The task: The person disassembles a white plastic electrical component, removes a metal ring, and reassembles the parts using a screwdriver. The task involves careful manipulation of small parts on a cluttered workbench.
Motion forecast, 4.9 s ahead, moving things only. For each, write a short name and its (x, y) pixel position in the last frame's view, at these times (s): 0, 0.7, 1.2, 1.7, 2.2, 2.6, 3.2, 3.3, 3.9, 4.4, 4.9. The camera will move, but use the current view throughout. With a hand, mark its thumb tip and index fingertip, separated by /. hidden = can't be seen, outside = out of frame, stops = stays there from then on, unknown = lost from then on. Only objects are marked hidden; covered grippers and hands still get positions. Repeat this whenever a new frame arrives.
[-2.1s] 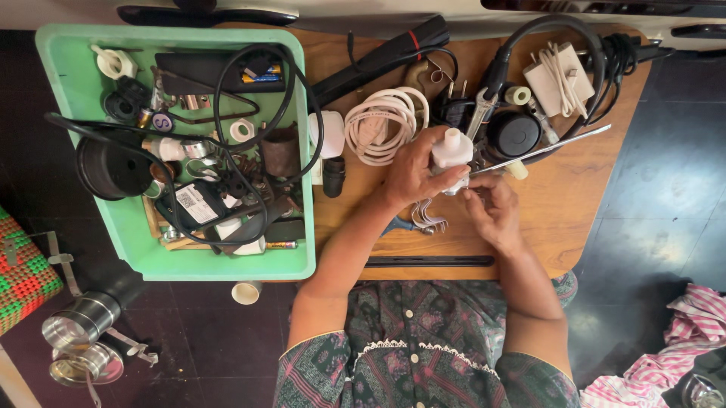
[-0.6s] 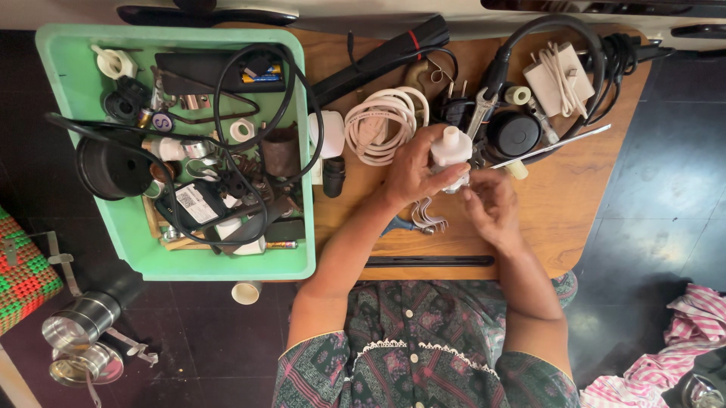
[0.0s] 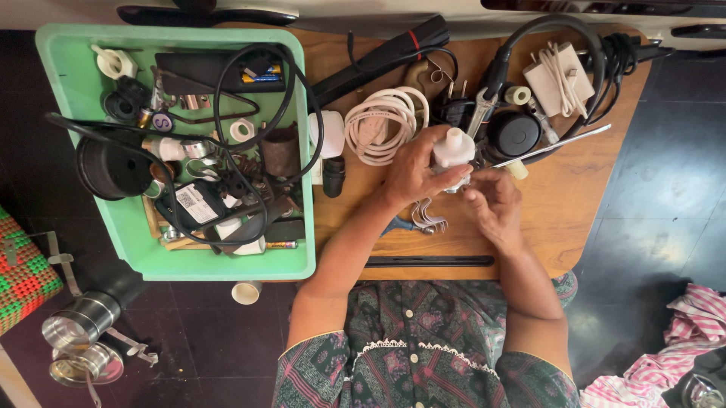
white and clear plastic component: (454, 156) (456, 151) (425, 147) stops
left hand: (468, 171)/(449, 129) (447, 177)/(458, 121) (423, 171)/(423, 119) (422, 167)/(429, 118) stops
right hand: (467, 187)/(474, 178) (471, 182)/(474, 178) (452, 150)/(449, 153) (459, 165)/(453, 170) (452, 174)/(449, 157) (452, 171)/(449, 156) (453, 166)/(449, 160) (451, 167)/(448, 165) stops

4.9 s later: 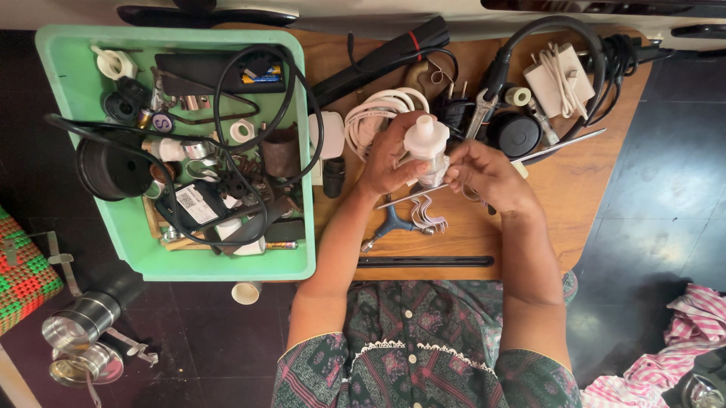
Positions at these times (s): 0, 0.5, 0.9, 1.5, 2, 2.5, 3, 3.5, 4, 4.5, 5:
white and clear plastic component: (428, 148) (415, 145) (399, 149) (408, 148) (406, 144) (410, 141) (407, 141) (401, 135) (405, 130) (413, 134) (420, 136)
left hand: (427, 166)/(427, 119) (424, 168)/(408, 114) (413, 169)/(396, 116) (423, 166)/(404, 118) (418, 159)/(398, 115) (425, 157)/(403, 114) (420, 154)/(398, 111) (411, 156)/(391, 104) (426, 154)/(403, 102) (431, 159)/(410, 107) (437, 160)/(417, 111)
right hand: (453, 167)/(452, 168) (472, 177)/(474, 171) (457, 169)/(460, 167) (446, 168)/(446, 163) (442, 165)/(443, 159) (437, 160)/(442, 155) (448, 157)/(446, 152) (467, 167)/(453, 170) (455, 162)/(460, 152) (450, 159)/(456, 153) (449, 157)/(452, 148)

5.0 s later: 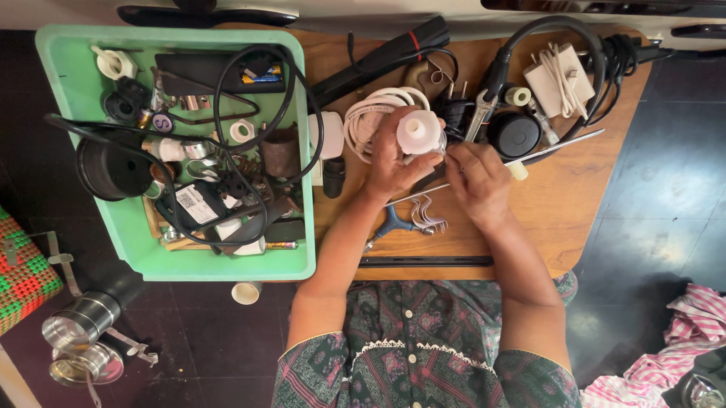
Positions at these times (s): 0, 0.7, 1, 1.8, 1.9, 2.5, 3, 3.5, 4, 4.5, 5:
white and clear plastic component: (421, 135) (425, 134) (424, 132) (411, 131) (405, 133) (408, 128) (407, 127) (410, 126) (411, 133) (408, 127) (399, 139)
left hand: (438, 160)/(418, 110) (438, 157)/(421, 109) (436, 157)/(419, 107) (425, 156)/(410, 105) (418, 158)/(408, 104) (421, 152)/(405, 101) (422, 151)/(406, 101) (423, 148)/(405, 98) (432, 153)/(408, 113) (419, 145)/(406, 92) (397, 155)/(411, 108)
right hand: (450, 157)/(453, 147) (445, 154)/(450, 153) (446, 151)/(451, 158) (472, 145)/(473, 146) (486, 138)/(488, 140) (443, 159)/(437, 142) (454, 148)/(441, 128) (440, 164)/(445, 153) (446, 148)/(452, 146) (447, 158)/(449, 149) (447, 166)/(449, 161)

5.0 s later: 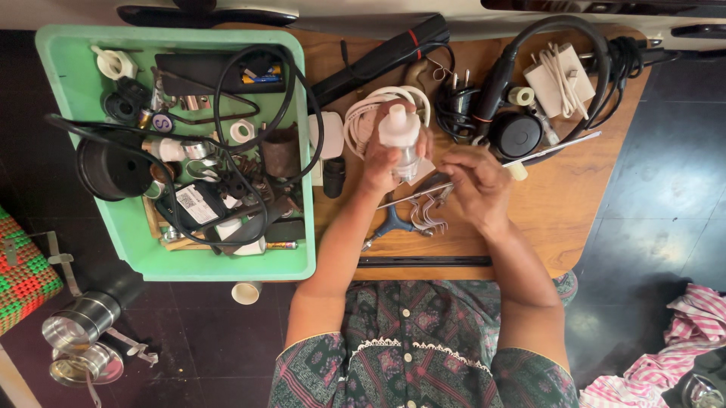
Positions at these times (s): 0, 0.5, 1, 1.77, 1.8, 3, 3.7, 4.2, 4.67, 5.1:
left hand: (398, 154)/(413, 108) (381, 145)/(416, 116) (393, 153)/(414, 113) (414, 162)/(410, 116) (416, 163)/(412, 117) (401, 150)/(404, 109) (406, 150)/(404, 109) (402, 148)/(402, 108) stops
right hand: (448, 166)/(450, 161) (423, 188)/(426, 179) (422, 185)/(424, 177) (420, 173)/(430, 169) (420, 172)/(431, 169) (423, 179)/(433, 164) (422, 172)/(430, 165) stops

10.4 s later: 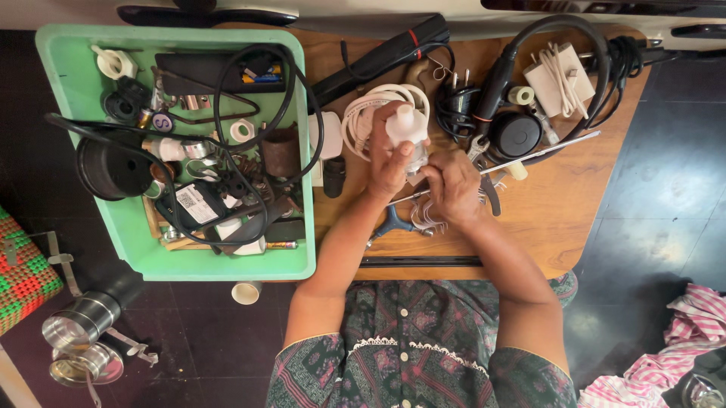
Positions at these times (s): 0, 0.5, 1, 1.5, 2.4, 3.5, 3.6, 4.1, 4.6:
white and clear plastic component: (407, 135) (403, 131) (402, 131) (402, 130) (402, 131) (404, 134) (404, 134) (410, 134) (420, 161)
left hand: (410, 145)/(405, 104) (402, 141)/(401, 100) (399, 140)/(399, 100) (398, 140)/(399, 99) (397, 140)/(399, 98) (398, 142)/(401, 103) (398, 143)/(402, 104) (404, 145)/(410, 106) (425, 182)/(413, 136)

